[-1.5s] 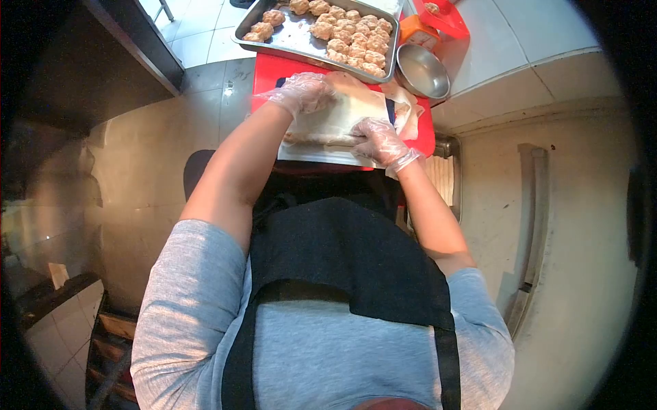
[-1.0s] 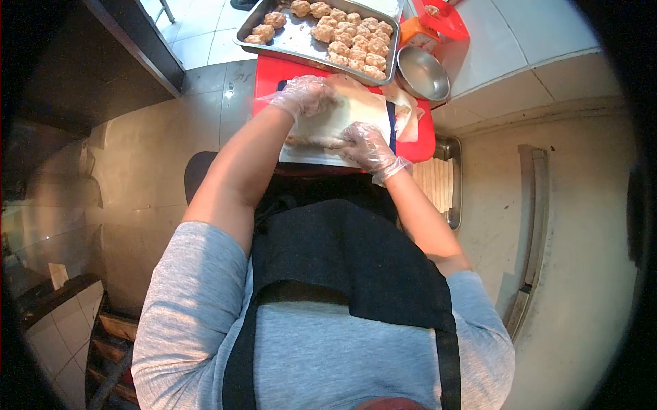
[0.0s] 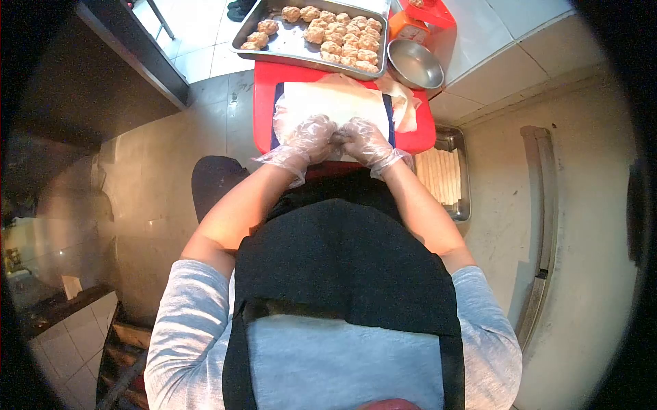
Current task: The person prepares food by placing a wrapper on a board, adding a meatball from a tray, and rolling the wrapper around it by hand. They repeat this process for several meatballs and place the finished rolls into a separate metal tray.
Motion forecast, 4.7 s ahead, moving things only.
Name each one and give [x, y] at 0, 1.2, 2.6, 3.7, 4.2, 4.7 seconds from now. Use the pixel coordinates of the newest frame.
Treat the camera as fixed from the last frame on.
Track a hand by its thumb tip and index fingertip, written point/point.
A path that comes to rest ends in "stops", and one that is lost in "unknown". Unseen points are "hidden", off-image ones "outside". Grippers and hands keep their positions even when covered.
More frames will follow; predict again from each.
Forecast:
pale spring roll wrapper with meat filling: [334, 121] [334, 124] [332, 113] [332, 101] [337, 116] [328, 115]
left hand: [335, 144]/[332, 137] [305, 144]/[304, 134] [323, 127]/[322, 120] [304, 109]/[308, 103] [321, 132]/[330, 118] [312, 125]/[311, 122]
right hand: [338, 144]/[333, 133] [360, 148]/[356, 137] [343, 127]/[339, 119] [358, 111]/[354, 101] [354, 138]/[348, 124] [344, 130]/[339, 125]

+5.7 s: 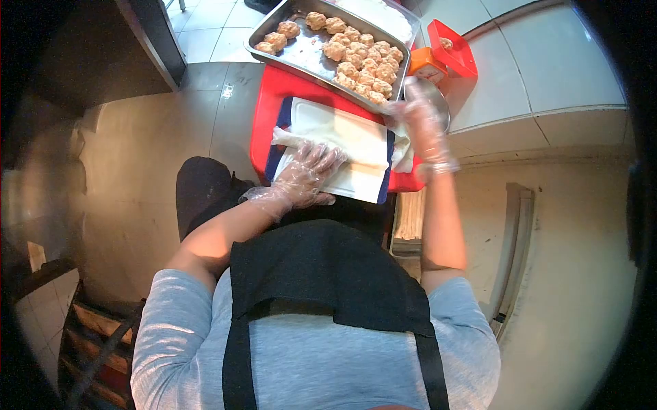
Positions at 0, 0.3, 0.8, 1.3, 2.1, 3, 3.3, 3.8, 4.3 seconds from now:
pale spring roll wrapper with meat filling: [331, 150] [328, 153] [327, 151] [332, 151] [337, 154] [335, 152] [332, 150] [332, 139] [344, 125]
left hand: [331, 202]/[340, 157] [329, 202]/[337, 160] [328, 202]/[334, 158] [329, 201]/[333, 160] [329, 200]/[339, 157] [286, 150]/[292, 136] [315, 154]/[319, 144] [322, 139]/[324, 127] [337, 120]/[336, 111]
right hand: [403, 101]/[398, 88] [340, 156]/[335, 132] [335, 146]/[327, 128] [345, 152]/[344, 130] [363, 155]/[361, 140] [366, 179]/[373, 159] [342, 161]/[342, 154] [344, 148]/[344, 144] [360, 134]/[361, 131]

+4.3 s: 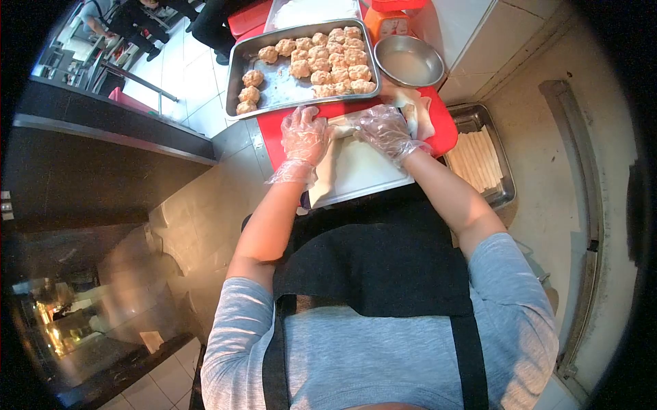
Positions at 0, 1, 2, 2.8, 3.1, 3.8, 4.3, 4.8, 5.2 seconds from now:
pale spring roll wrapper with meat filling: [340, 131] [331, 159] [326, 169] [306, 167] [310, 154] [308, 168] [306, 187] [309, 210] [310, 201]
left hand: [331, 131]/[325, 124] [314, 127]/[318, 135] [356, 168]/[347, 136] [346, 158]/[334, 125] [343, 156]/[338, 131] [347, 176]/[349, 136] [329, 158]/[330, 157] [341, 176]/[348, 166] [342, 174]/[346, 170]
right hand: [358, 130]/[359, 126] [351, 195]/[332, 187] [324, 185]/[311, 172] [304, 171]/[306, 156] [321, 162]/[312, 155] [326, 180]/[313, 165] [331, 146]/[312, 135] [318, 192]/[309, 168] [316, 193]/[301, 176]

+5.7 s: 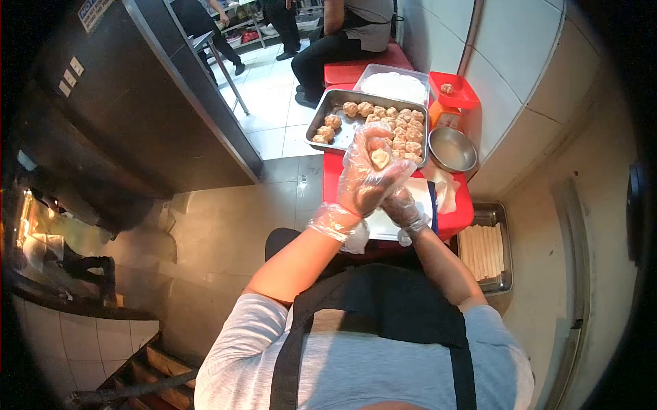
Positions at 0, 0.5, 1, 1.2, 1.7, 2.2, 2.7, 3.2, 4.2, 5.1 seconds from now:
pale spring roll wrapper with meat filling: [388, 187] [382, 182] [372, 188] [370, 188] [374, 188] [378, 189] [371, 200] [382, 190] [385, 200] [381, 203]
left hand: [405, 168]/[398, 153] [401, 183]/[394, 183] [391, 181]/[384, 183] [390, 181]/[383, 183] [392, 185]/[388, 181] [399, 196]/[392, 187] [400, 176]/[394, 171] [376, 178]/[371, 172] [403, 208]/[402, 193] [404, 210]/[400, 196]
right hand: [364, 203]/[369, 180] [401, 201]/[406, 177] [371, 228]/[379, 193] [369, 224]/[378, 191] [375, 214]/[381, 188] [381, 198]/[383, 178] [386, 182]/[389, 168] [379, 181]/[369, 179] [387, 208]/[382, 198] [380, 202]/[382, 201]

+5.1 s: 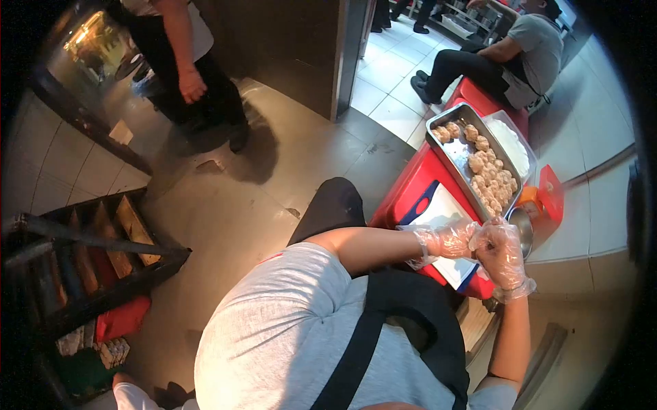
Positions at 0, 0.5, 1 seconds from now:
pale spring roll wrapper with meat filling: [473, 240] [482, 233] [478, 225]
left hand: [479, 257]/[483, 245] [484, 242]/[484, 235] [486, 229]/[493, 224]
right hand: [481, 242]/[483, 243] [491, 230]/[493, 231] [491, 227]/[493, 225]

